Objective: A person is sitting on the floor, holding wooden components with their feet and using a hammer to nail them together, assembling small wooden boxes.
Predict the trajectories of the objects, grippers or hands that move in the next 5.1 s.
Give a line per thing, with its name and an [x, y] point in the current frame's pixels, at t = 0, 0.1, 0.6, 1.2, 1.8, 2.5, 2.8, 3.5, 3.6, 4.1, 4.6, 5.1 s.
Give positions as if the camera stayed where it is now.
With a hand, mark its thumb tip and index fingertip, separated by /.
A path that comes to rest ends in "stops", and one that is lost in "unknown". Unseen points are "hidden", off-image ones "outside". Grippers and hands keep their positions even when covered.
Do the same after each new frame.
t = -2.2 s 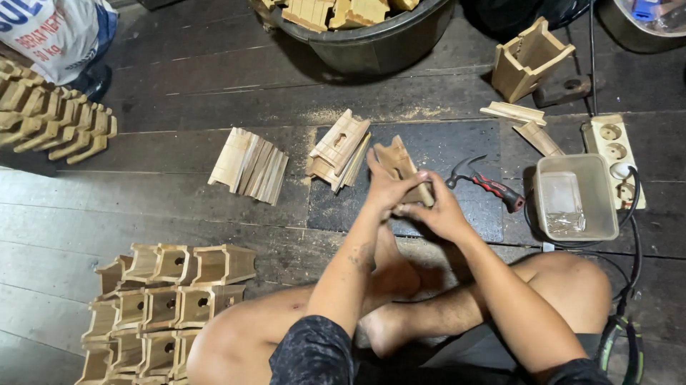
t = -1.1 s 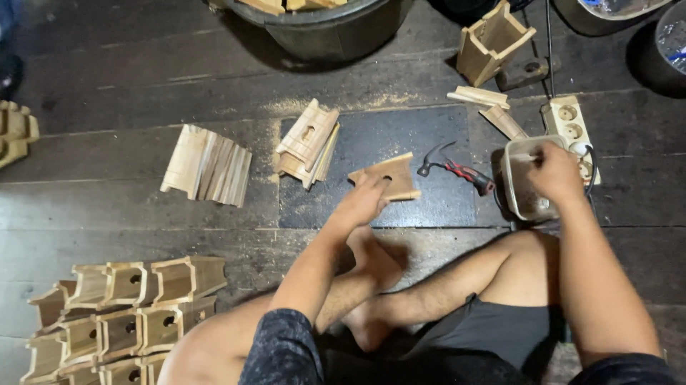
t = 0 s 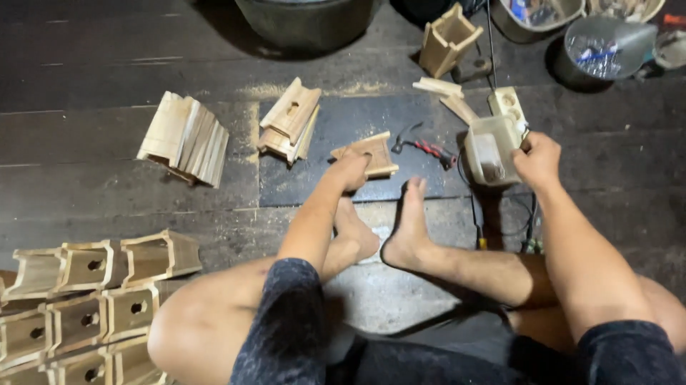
red and black claw hammer: [424, 148] [424, 148] [424, 148] [424, 148] [424, 148] [424, 148] [424, 148] [431, 139] [437, 138] [395, 165] [398, 164] [394, 170]
left hand: [366, 179]/[368, 164] [366, 179]/[369, 164] [367, 186]/[371, 173] [373, 182]/[375, 174] [373, 184]/[377, 172] [372, 185]/[376, 173] [371, 184]/[375, 173] [371, 182]/[375, 174] [372, 181]/[375, 177] [362, 178]/[371, 169] [365, 175]/[371, 169] [362, 175]/[370, 163]
right hand: [516, 150]/[522, 152] [503, 142]/[506, 143] [417, 163]/[415, 156] [401, 165]/[401, 160] [394, 167]/[391, 166] [392, 173]/[388, 173] [402, 160]/[406, 147] [440, 150]/[441, 145] [439, 152]/[445, 137] [405, 188]/[401, 159] [410, 187]/[412, 160] [411, 197]/[405, 169]

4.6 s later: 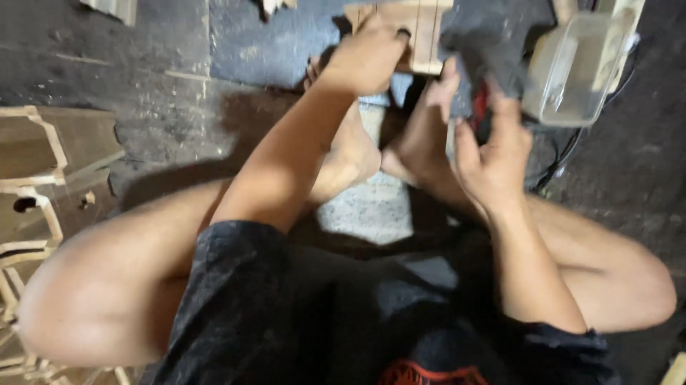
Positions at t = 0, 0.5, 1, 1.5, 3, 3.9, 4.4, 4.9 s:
wooden box with keyhole cutout: [405, 34] [406, 35] [407, 37] [407, 34] [373, 40] [399, 46] [405, 36] [402, 29]
red and black claw hammer: [480, 96] [457, 97] [453, 97] [457, 101] [479, 93] stops
left hand: [388, 64]/[399, 56] [384, 64]/[401, 46] [393, 65]/[398, 63] [393, 64]/[399, 61] [360, 75]/[366, 49] [348, 80]/[352, 69] [349, 65]/[360, 43] [356, 67]/[351, 65]
right hand: [464, 123]/[488, 79] [452, 130]/[462, 83] [444, 127]/[454, 83] [441, 128]/[453, 93] [486, 94]/[490, 72] [415, 113]/[353, 55] [434, 79]/[378, 32] [387, 64]/[378, 40]

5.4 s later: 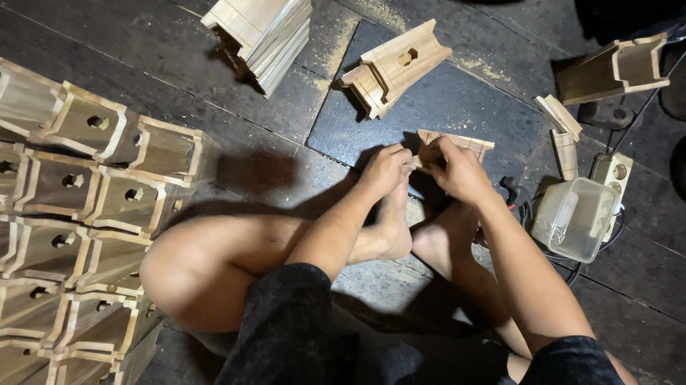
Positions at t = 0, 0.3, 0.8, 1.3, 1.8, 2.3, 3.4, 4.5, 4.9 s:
red and black claw hammer: [509, 199] [509, 199] [509, 199] [510, 216] [478, 198] [460, 191] [462, 195] [447, 189] [455, 196]
left hand: [414, 168]/[408, 167] [414, 169]/[408, 167] [411, 172]/[407, 171] [414, 161]/[405, 150] [408, 159]/[415, 153] [410, 160]/[413, 155] [407, 158]/[405, 162] [410, 158]/[409, 161] [407, 159]/[412, 157]
right hand: [434, 171]/[436, 153] [434, 171]/[434, 154] [449, 180]/[465, 159] [513, 200]/[516, 208] [463, 220]/[480, 199] [449, 209]/[461, 181] [450, 213]/[459, 207] [437, 205]/[450, 182] [439, 213]/[442, 192]

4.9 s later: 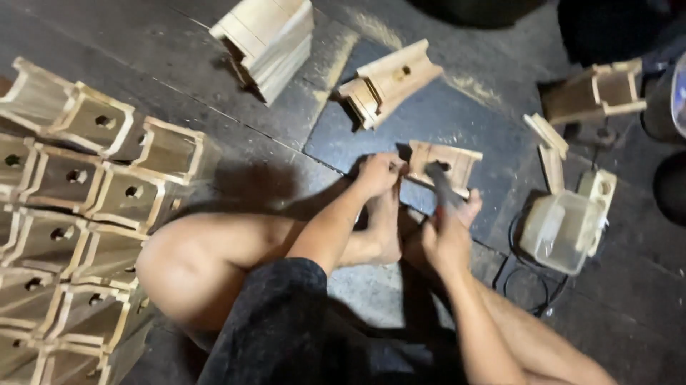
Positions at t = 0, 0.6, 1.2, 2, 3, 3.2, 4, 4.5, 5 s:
red and black claw hammer: [442, 201] [525, 231] [488, 242] [488, 242] [488, 242] [488, 242] [491, 240] [503, 212] [461, 204]
left hand: [401, 168]/[406, 166] [412, 159]/[399, 126] [441, 152]/[437, 128] [442, 152]/[430, 140] [443, 155]/[432, 146] [441, 155]/[430, 145] [439, 155]/[427, 145] [439, 156]/[425, 147] [440, 160]/[421, 154]
right hand: [428, 218]/[432, 198] [504, 240]/[534, 222] [544, 247]/[538, 243] [558, 228]/[562, 216] [443, 185]/[447, 176] [437, 183]/[440, 177] [467, 255]/[481, 252] [485, 229]/[507, 197] [454, 224]/[464, 205]

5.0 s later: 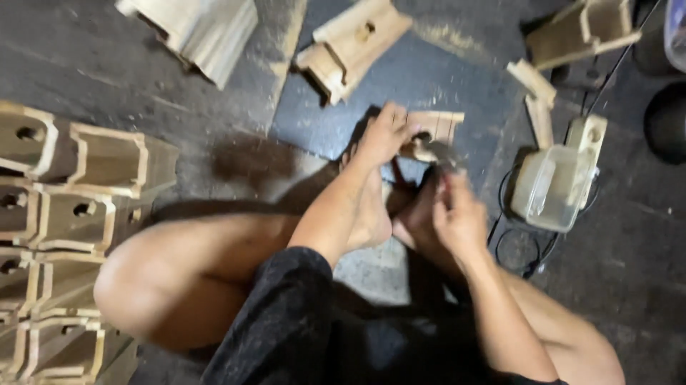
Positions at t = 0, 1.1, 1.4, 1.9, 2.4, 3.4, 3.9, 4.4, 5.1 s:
wooden box with keyhole cutout: [427, 135] [427, 127] [425, 131] [436, 128] [519, 179] [587, 165] [431, 124] [419, 135] [418, 136]
red and black claw hammer: [444, 176] [445, 173] [467, 182] [501, 219] hidden hidden [551, 233] stops
plain wooden side panel: hidden hidden hidden hidden hidden [382, 71] [401, 146] [405, 158] [405, 159]
left hand: [418, 128]/[398, 123] [417, 116]/[399, 117] [414, 121]/[400, 114] [426, 119]/[424, 107] [521, 219]/[511, 214] [365, 94]/[370, 74] [386, 150]/[396, 112] [390, 157]/[391, 123] [382, 156]/[375, 152]
right hand: [439, 197]/[448, 176] [437, 193]/[449, 167] [449, 195]/[456, 189] [481, 223]/[501, 199] [502, 192]/[506, 181] [542, 193]/[619, 170] [431, 160]/[455, 108] [434, 165]/[441, 149] [436, 167]/[444, 155]

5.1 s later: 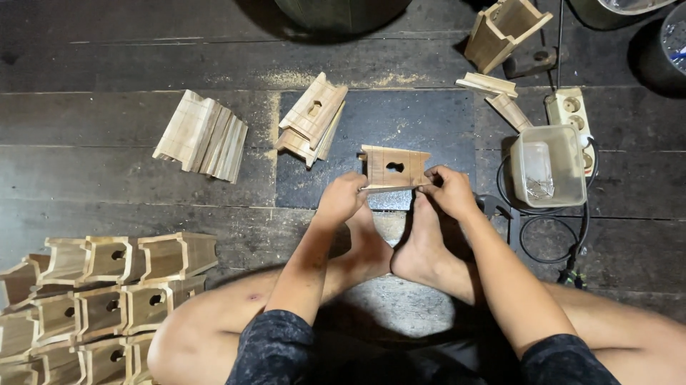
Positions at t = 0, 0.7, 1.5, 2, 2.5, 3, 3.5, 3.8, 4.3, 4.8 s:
plain wooden side panel: [390, 189] [393, 189] [407, 188] stops
left hand: [369, 193]/[362, 192] [368, 192]/[365, 184] [398, 188]/[394, 178] stops
right hand: [421, 187]/[425, 174] [422, 188]/[424, 178] [423, 188]/[424, 181] [537, 157]/[538, 147] [529, 184]/[523, 184] [533, 178]/[536, 176] [466, 177]/[472, 165] [422, 179]/[427, 172] [419, 181]/[423, 179] [430, 184]/[438, 173]

